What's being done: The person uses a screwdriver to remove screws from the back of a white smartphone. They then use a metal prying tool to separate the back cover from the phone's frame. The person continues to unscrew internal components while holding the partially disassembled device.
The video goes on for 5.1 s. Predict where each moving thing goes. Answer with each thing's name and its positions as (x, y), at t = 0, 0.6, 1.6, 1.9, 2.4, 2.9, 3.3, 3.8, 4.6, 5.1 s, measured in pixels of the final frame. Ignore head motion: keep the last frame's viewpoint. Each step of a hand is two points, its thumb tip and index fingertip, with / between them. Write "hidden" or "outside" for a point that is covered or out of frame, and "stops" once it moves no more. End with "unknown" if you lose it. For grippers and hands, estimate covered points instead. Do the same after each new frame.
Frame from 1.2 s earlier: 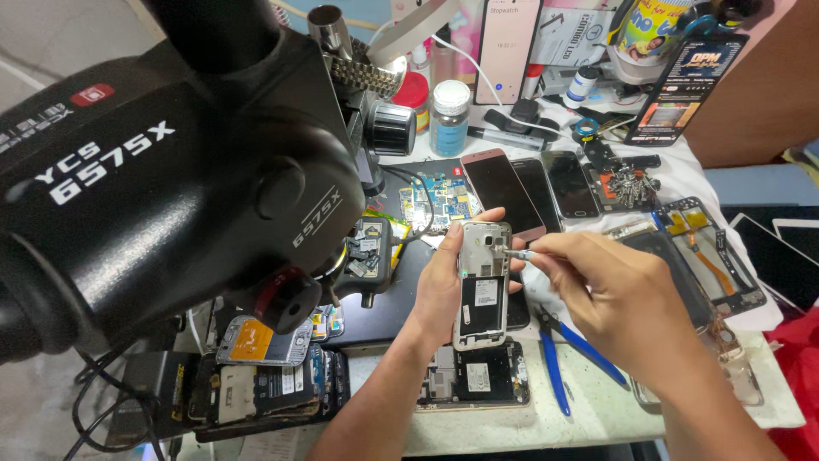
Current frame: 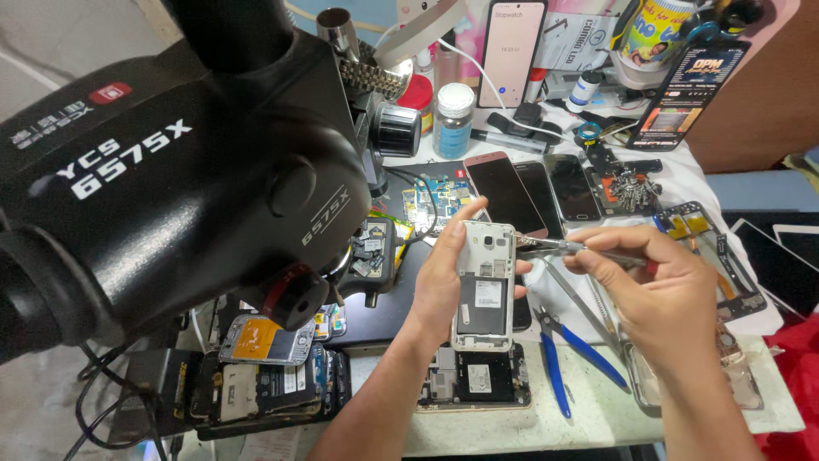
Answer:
white smartphone with open back: (485, 286) (495, 292) (487, 291) (487, 291) (474, 271) (471, 271) (476, 273) (478, 272) (487, 277) (488, 281)
silver screwdriver with red cap: (591, 252) (577, 262) (572, 266) (589, 250) (617, 306) (596, 287) (572, 330) stops
metal prying tweezers: (578, 302) (578, 302) (578, 302) (578, 302) (578, 302) (578, 302) (569, 283) (582, 282) (517, 262) (527, 268)
left hand: (457, 226)/(488, 206) (492, 241)/(496, 242) (450, 225)/(501, 212) (452, 227)/(503, 213) (438, 222)/(487, 209) (435, 221)/(487, 212) (442, 225)/(486, 210) (444, 221)/(482, 202) (456, 223)/(492, 201) (462, 225)/(494, 205)
right hand: (585, 259)/(589, 245) (576, 264)/(577, 252) (563, 271)/(568, 255) (586, 253)/(596, 239) (610, 308)/(613, 294) (594, 310)/(604, 311) (576, 306)/(582, 303) (570, 288)/(577, 275) (542, 283)/(526, 257) (528, 278)/(519, 261)

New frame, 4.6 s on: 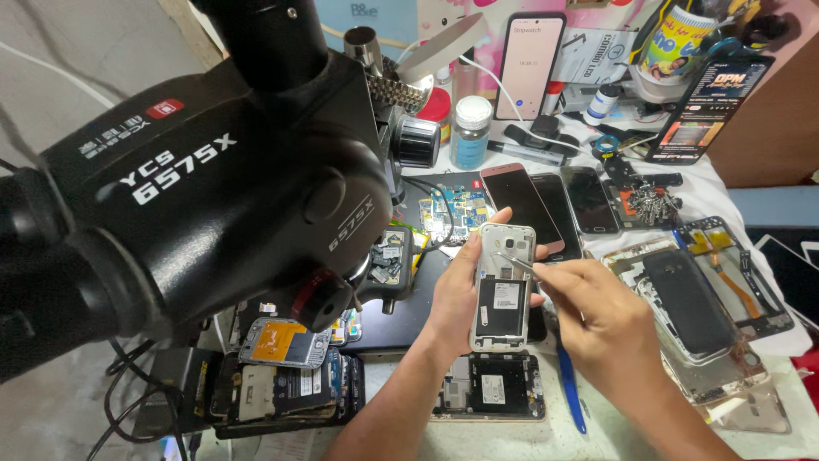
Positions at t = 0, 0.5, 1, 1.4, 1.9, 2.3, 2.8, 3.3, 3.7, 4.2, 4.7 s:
metal prying tweezers: (535, 273) (545, 279) (539, 275) (688, 221) (625, 194) (615, 192) (715, 299) (723, 307) (542, 330) (538, 277) (540, 280)
right hand: (559, 295)/(542, 268) (545, 290)/(535, 272) (539, 287)/(528, 271) (638, 233)/(644, 235) (616, 202)/(611, 199) (614, 206)/(618, 199) (680, 311)/(685, 296) (683, 310)/(700, 296) (544, 347)/(539, 327) (543, 291)/(536, 263) (543, 295)/(534, 268)

